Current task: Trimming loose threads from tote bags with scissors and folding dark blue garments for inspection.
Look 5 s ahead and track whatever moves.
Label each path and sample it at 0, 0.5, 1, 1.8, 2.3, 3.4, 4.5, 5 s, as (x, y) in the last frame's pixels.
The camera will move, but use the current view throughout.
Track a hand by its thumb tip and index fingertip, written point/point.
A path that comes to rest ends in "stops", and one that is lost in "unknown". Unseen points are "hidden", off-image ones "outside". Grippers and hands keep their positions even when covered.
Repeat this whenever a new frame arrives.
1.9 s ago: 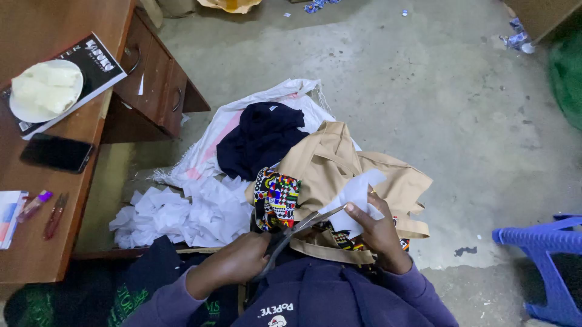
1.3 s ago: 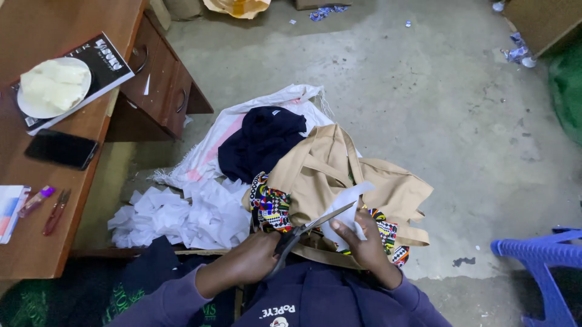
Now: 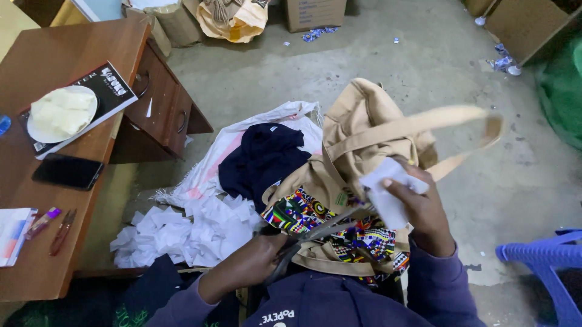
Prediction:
large black-handled scissors: (305, 237) (296, 262) (303, 254) (305, 176) (157, 304) (186, 219) (298, 195) (302, 183)
beige tote bag with patterned trim: (373, 141) (331, 199) (326, 198) (320, 221) outside (160, 292) stops
beige tote bag with patterned trim: (327, 213) (327, 213) (327, 213) (327, 213) (327, 213) (350, 201) (363, 194) (368, 207)
white embroidery backing sheet: (389, 191) (366, 216) (346, 238) (362, 259) (366, 245) hidden hidden hidden
left hand: (286, 255)/(283, 253) (280, 291)/(279, 287) (298, 276)/(296, 277) (310, 201)/(302, 196) outside/(127, 323) (194, 232)/(188, 229) (313, 204)/(310, 202) (295, 198)/(288, 192)
right hand: (384, 183)/(379, 172) (361, 204)/(355, 188) (341, 231)/(343, 235) (354, 240)/(349, 244) (351, 220)/(343, 222) (380, 197)/(378, 195) (423, 179)/(413, 169) (439, 198)/(429, 182)

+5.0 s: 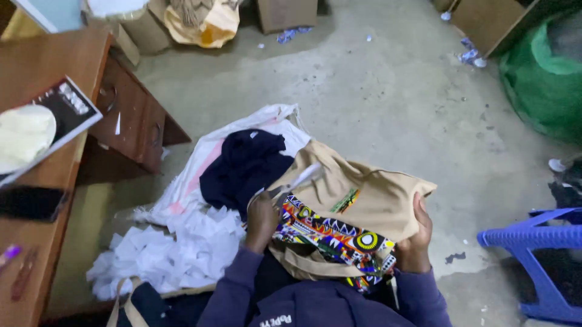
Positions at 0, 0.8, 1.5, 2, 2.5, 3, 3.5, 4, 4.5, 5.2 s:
large black-handled scissors: (284, 190) (325, 203) (254, 177) (253, 179) (266, 200) (264, 197) (292, 202) (308, 201) (304, 182) (315, 258)
beige tote bag with patterned trim: (350, 209) (302, 198) (306, 202) (320, 207) (313, 171) (337, 165) (371, 178) (379, 179) (349, 220) (315, 182)
white embroidery backing sheet: hidden hidden hidden (303, 192) (329, 211) (333, 194) (334, 195) (339, 200) (332, 197) (362, 176)
left hand: (277, 206)/(270, 201) (333, 251)/(352, 220) (286, 200)/(280, 192) (271, 188)/(258, 183) (270, 208)/(262, 204) (294, 224)/(294, 219) (320, 224)/(317, 221) (335, 232)/(337, 217) (319, 220)/(311, 203) (313, 283)/(313, 282)
right hand: (418, 193)/(407, 177) (334, 209)/(332, 215) (321, 238)/(313, 235) (332, 198)/(330, 195) (358, 197)/(351, 202) (365, 192)/(354, 187) (363, 216)/(352, 205) (358, 225)/(355, 215) (358, 226)/(343, 212) (361, 195)/(348, 193)

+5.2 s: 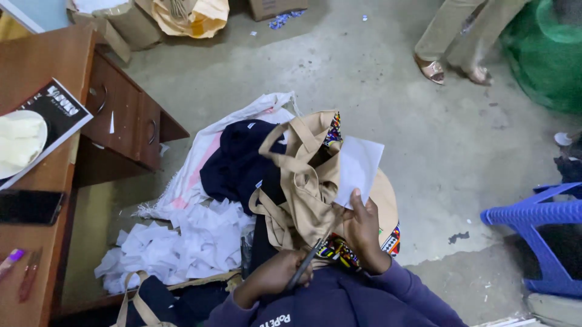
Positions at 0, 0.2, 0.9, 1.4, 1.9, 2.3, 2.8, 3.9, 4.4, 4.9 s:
large black-handled scissors: (311, 253) (301, 251) (308, 227) (298, 207) (277, 217) (267, 216) (294, 243) (289, 223) (288, 243) (299, 240)
beige tote bag with patterned trim: (311, 177) (309, 173) (296, 179) (282, 174) (282, 181) (283, 181) (299, 180) (301, 189) (325, 175) (315, 180)
white embroidery backing sheet: (358, 171) (354, 167) (337, 176) (316, 186) (319, 186) (315, 207) (340, 194) (340, 213) (356, 210) (345, 222)
left hand: (309, 279)/(309, 278) (293, 282)/(285, 280) (313, 256)/(306, 258) (309, 241)/(308, 242) (276, 236)/(275, 234) (244, 234)/(240, 229) (292, 269)/(289, 266) (268, 247)/(267, 240) (273, 268)/(279, 259) (291, 266)/(287, 267)
right hand: (357, 191)/(344, 188) (352, 186)/(341, 184) (333, 201)/(327, 199) (316, 216)/(314, 221) (316, 201)/(313, 186) (307, 184)/(307, 183) (337, 189)/(338, 195) (354, 181)/(335, 191) (353, 198)/(356, 193) (341, 215)/(336, 202)

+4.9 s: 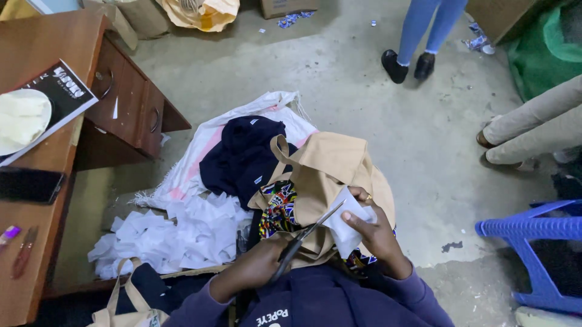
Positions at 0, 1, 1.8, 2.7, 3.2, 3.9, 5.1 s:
large black-handled scissors: (300, 237) (292, 206) (110, 280) (232, 199) (159, 235) (277, 194) (306, 185)
beige tote bag with patterned trim: (323, 177) (315, 183) (190, 275) outside stops
beige tote bag with patterned trim: (382, 195) (382, 195) (382, 195) (382, 195) (382, 195) (330, 218) (346, 138)
white embroidery backing sheet: (348, 221) (333, 241) (364, 211) (281, 225) hidden hidden hidden
left hand: (290, 262)/(287, 262) (289, 233)/(279, 228) (155, 271)/(148, 266) (277, 219)/(268, 212) (164, 232)/(157, 235) (286, 213)/(281, 204) (323, 199)/(318, 192)
right hand: (345, 214)/(340, 201) (318, 225)/(317, 218) (363, 196)/(361, 194) (300, 221)/(293, 206) (372, 200)/(378, 192) (367, 204)/(366, 201) (399, 135)/(380, 120)

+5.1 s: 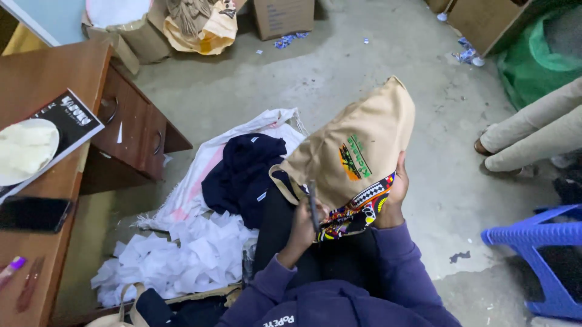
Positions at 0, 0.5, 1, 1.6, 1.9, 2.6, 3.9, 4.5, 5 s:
large black-handled scissors: (312, 200) (316, 194) (297, 264) (287, 281) (294, 252) stops
beige tote bag with patterned trim: (355, 159) (398, 176) (378, 210) (345, 205) (361, 214) (364, 193) (381, 196) (383, 191) (384, 196)
small red thread snips: (30, 284) (30, 284) (30, 284) (30, 284) (30, 284) hidden (336, 234) stops
left hand: (327, 211)/(321, 205) (326, 220)/(320, 211) (273, 270)/(280, 260) (295, 280)/(295, 266) (80, 255)/(77, 249) (305, 247)/(309, 222) (340, 250)/(339, 229) (332, 247)/(337, 228) (334, 248)/(334, 227)
right hand: (399, 147)/(381, 133) (425, 171)/(408, 156) (399, 256)/(396, 239) (376, 208)/(377, 217) (379, 234)/(377, 242) (361, 233)/(363, 213) (357, 241)/(348, 238) (357, 236)/(352, 222) (353, 250)/(352, 238)

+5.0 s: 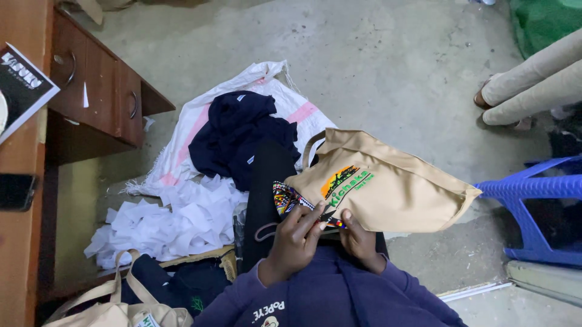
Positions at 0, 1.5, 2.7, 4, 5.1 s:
beige tote bag with patterned trim: (375, 184) (373, 182) (369, 182) (369, 185) (360, 188)
left hand: (322, 224)/(323, 203) (317, 223)/(321, 207) (318, 220)/(325, 211) (304, 203)/(307, 182) (322, 222)/(331, 206)
right hand: (344, 221)/(343, 210) (344, 226)/(343, 213) (349, 217)/(346, 195) (360, 235)/(344, 202) (365, 234)/(341, 210)

